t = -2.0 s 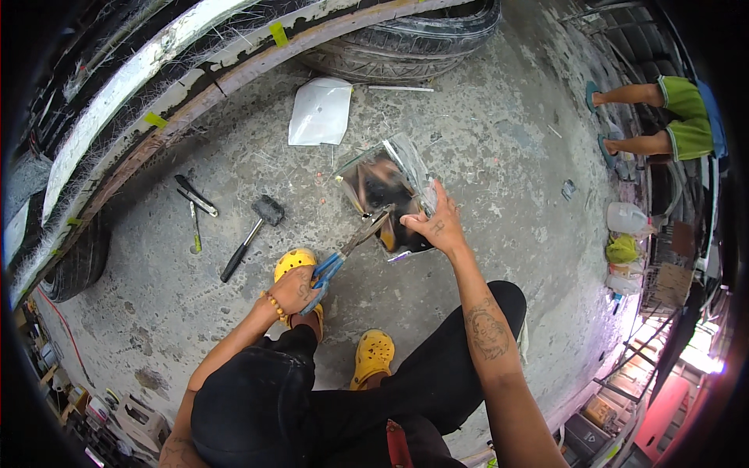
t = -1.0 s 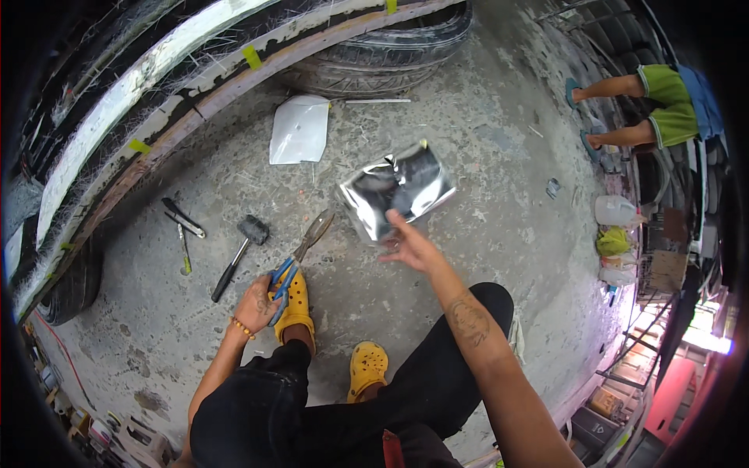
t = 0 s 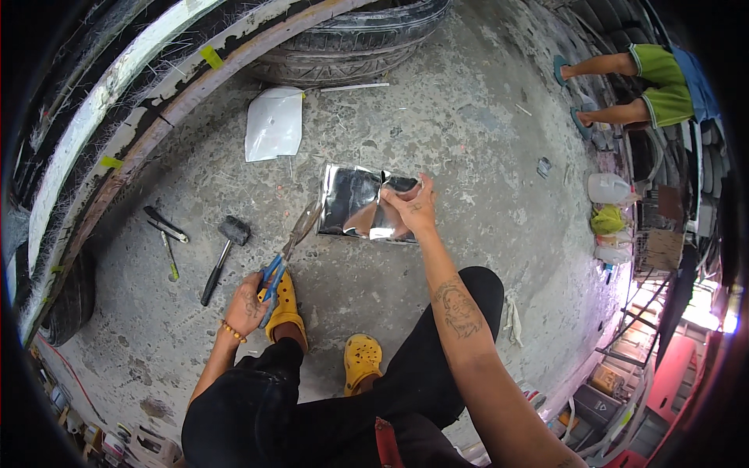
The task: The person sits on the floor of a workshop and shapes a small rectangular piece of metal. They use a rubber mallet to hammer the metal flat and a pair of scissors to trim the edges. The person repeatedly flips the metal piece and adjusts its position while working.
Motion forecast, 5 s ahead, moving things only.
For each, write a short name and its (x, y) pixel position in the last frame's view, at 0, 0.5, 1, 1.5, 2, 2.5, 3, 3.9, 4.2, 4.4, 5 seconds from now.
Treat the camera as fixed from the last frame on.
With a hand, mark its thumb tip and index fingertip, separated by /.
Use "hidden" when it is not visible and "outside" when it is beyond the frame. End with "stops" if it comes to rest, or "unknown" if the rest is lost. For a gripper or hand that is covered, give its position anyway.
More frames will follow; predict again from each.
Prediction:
shiny rectangular metal piece: (369, 204) (368, 207) (372, 207) (372, 207) (374, 206) (359, 198) (350, 194) (350, 194) (350, 194) (350, 194) (344, 195)
blue-handled tin snips: (287, 253) (312, 274) (296, 252) (295, 223) (296, 245) (282, 246) (288, 232) (288, 232) (288, 232) (288, 232) (259, 236)
thin green-handled metal tool: (170, 255) (170, 255) (170, 255) (170, 255) (170, 255) (170, 255) (170, 255) (352, 259) hidden hidden hidden
left hand: (265, 301)/(261, 275) (285, 315)/(280, 285) (265, 295)/(257, 258) (260, 259)/(255, 221) (268, 284)/(258, 249) (277, 292)/(264, 275) (270, 260)/(262, 264) (315, 270)/(302, 263) (298, 266)/(275, 256) (292, 262)/(276, 254) (262, 276)/(258, 267)
right hand: (382, 194)/(425, 175) (387, 201)/(429, 181) (412, 206)/(435, 220) (336, 250)/(339, 267) (412, 203)/(432, 207) (397, 212)/(405, 215) (342, 264)/(362, 261) (344, 242)/(340, 246) (368, 234)/(367, 227) (375, 228)/(371, 220) (375, 209)/(371, 204)

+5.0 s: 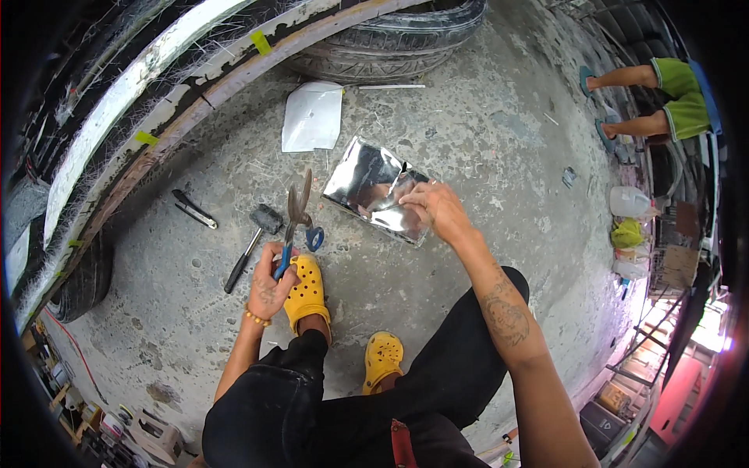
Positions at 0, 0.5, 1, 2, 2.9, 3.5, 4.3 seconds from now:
shiny rectangular metal piece: (379, 191) (380, 215) (377, 241) (419, 237) stops
blue-handled tin snips: (294, 225) (299, 222) (277, 227) (195, 270) stops
black rubber mallet: (255, 240) (255, 240) (255, 240) (255, 236) (351, 237) (349, 242) (398, 241)
thin green-handled metal tool: hidden (434, 218) (356, 217) (416, 233) (408, 231) (404, 226) hidden
left hand: (293, 266)/(288, 256) (295, 245)/(289, 238) (272, 251)/(276, 244) (257, 238)/(251, 238) (349, 246)/(342, 263) (345, 253)/(336, 264) (372, 262)/(361, 269)
right hand: (409, 206)/(405, 202) (430, 225)/(427, 220) (375, 207)/(372, 201) (441, 244)/(437, 236) (425, 245)/(424, 240) (407, 231)/(407, 221) (403, 235)/(402, 225)

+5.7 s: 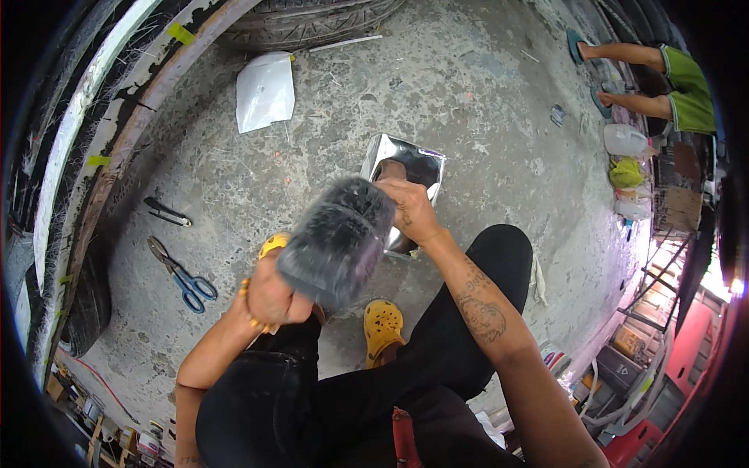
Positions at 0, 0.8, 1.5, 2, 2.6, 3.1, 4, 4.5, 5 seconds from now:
shiny rectangular metal piece: (400, 193) (400, 193) (399, 199) (397, 201) (392, 199) (397, 201) (393, 198) (376, 182) (366, 157)
black rubber mallet: (316, 263) (274, 202) stops
thin green-handled metal tool: hidden (376, 193) (368, 190) (363, 188) (354, 185) (363, 191) (352, 189) (306, 215) (340, 232)
left hand: (314, 275)/(322, 267) (274, 212)/(264, 218) (361, 198)/(353, 200) (339, 188)/(343, 186) (333, 184)/(336, 186) (342, 196)/(344, 192) (344, 188)/(323, 193) (299, 234)/(297, 231) (332, 255)/(331, 239)
right hand: (375, 197)/(369, 187) (385, 198)/(385, 171) (389, 185)/(401, 140) (387, 186)/(398, 139) (381, 182)/(392, 137) (387, 183)/(398, 141) (382, 178)/(382, 136) (399, 199)/(444, 161) (388, 192)/(441, 154)

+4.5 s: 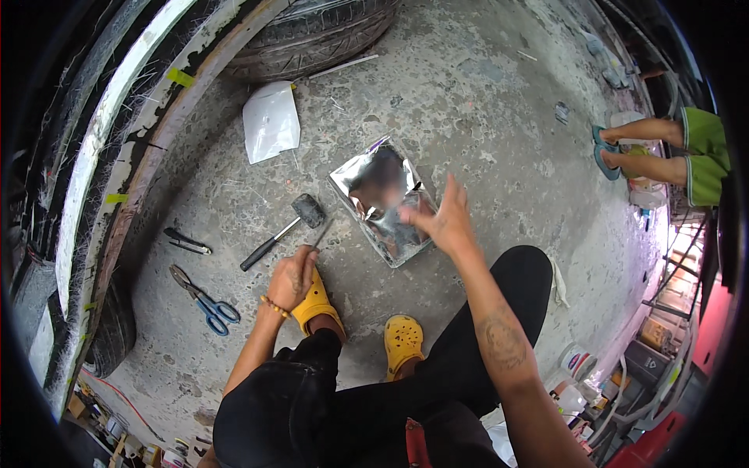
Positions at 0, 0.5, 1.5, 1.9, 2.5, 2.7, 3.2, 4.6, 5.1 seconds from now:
shiny rectangular metal piece: (385, 201) (374, 177) (377, 171) (377, 170) (363, 172) stops
thin green-handled metal tool: (320, 239) (354, 252) (345, 255) (345, 255) (345, 255) (345, 255) (345, 255) (347, 244) (405, 167)
left hand: (314, 257)/(312, 254) (349, 274)/(346, 259) (177, 260)/(176, 261) (223, 299)/(209, 309) (225, 310)/(219, 319) (221, 304)/(222, 317) (311, 259)/(305, 253) (349, 248)/(344, 241) (271, 247)/(269, 248)
right hand: (409, 216)/(450, 174) (398, 210)/(447, 166) (394, 203)/(444, 161) (392, 205)/(442, 161) (381, 222)/(415, 157) (383, 218)/(417, 156) (380, 208)/(430, 155) (365, 240)/(361, 233) (393, 175)/(390, 170)

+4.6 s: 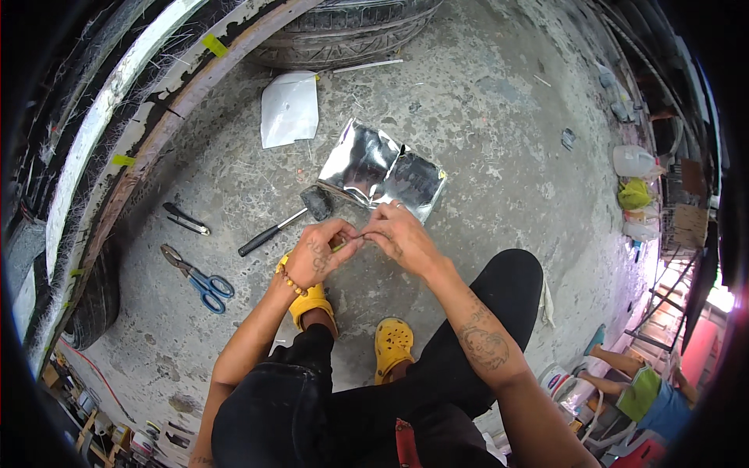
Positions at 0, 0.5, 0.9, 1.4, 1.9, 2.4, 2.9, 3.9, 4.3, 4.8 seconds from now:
shiny rectangular metal piece: (383, 174) (383, 174) (383, 174) (378, 173) (377, 174) (381, 173) (381, 173) (381, 173) (375, 176) (385, 192)
black rubber mallet: (291, 219) (292, 219) (292, 220) (315, 240) (333, 229) (267, 226) (273, 229) (280, 227) (280, 231) (323, 150)
thin green-handled metal tool: (350, 240) (416, 171) (432, 166) (436, 178) (434, 178) (405, 171) (410, 178) (412, 172) (443, 151) (433, 219)
left hand: (355, 243)/(351, 236) (271, 235)/(268, 236) (274, 243)/(265, 227) (318, 261)/(306, 261) (332, 247)/(321, 249) (271, 246)/(270, 264) (276, 249)/(275, 265) (281, 248)/(275, 266) (284, 253)/(279, 267) (332, 168)/(344, 176)
right hand: (371, 237)/(368, 230) (405, 177)/(402, 172) (416, 170)/(414, 167) (421, 178)/(421, 177) (422, 179)/(421, 179) (396, 176)/(393, 174) (395, 182)/(393, 180) (402, 177)/(401, 171) (423, 155)/(426, 152) (420, 236)/(420, 231)

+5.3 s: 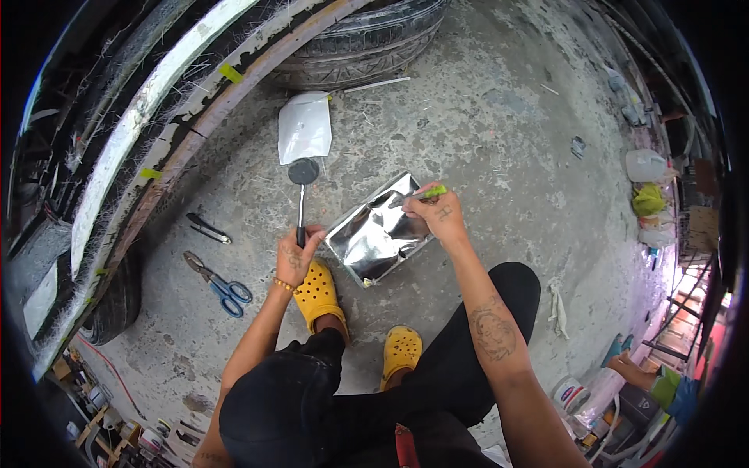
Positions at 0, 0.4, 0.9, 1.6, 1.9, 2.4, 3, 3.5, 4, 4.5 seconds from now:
black rubber mallet: (302, 204) (301, 214) (312, 222) (340, 223) (345, 226) (319, 214) (343, 244) (351, 240) (343, 228) (338, 231)
thin green-handled metal tool: (428, 194) (402, 217) (397, 226) (396, 235) (395, 235) (399, 239) (395, 241) hidden hidden hidden
left hand: (321, 233)/(316, 233) (315, 241)/(312, 239) (316, 249)/(316, 239) (333, 251)/(325, 262) (337, 252)/(326, 256) (322, 245)/(318, 256) (339, 270)/(331, 273) (344, 267)/(333, 271) (337, 255)/(327, 264) (336, 257)/(329, 263)
right hand: (407, 198)/(413, 197) (389, 216)/(398, 217) (386, 222)/(393, 222) (386, 230)/(390, 226) (387, 231)/(389, 226) (390, 234)/(393, 230) (384, 235)/(389, 231) (389, 254)/(400, 255) (397, 239)/(407, 244) (399, 244)/(406, 255)

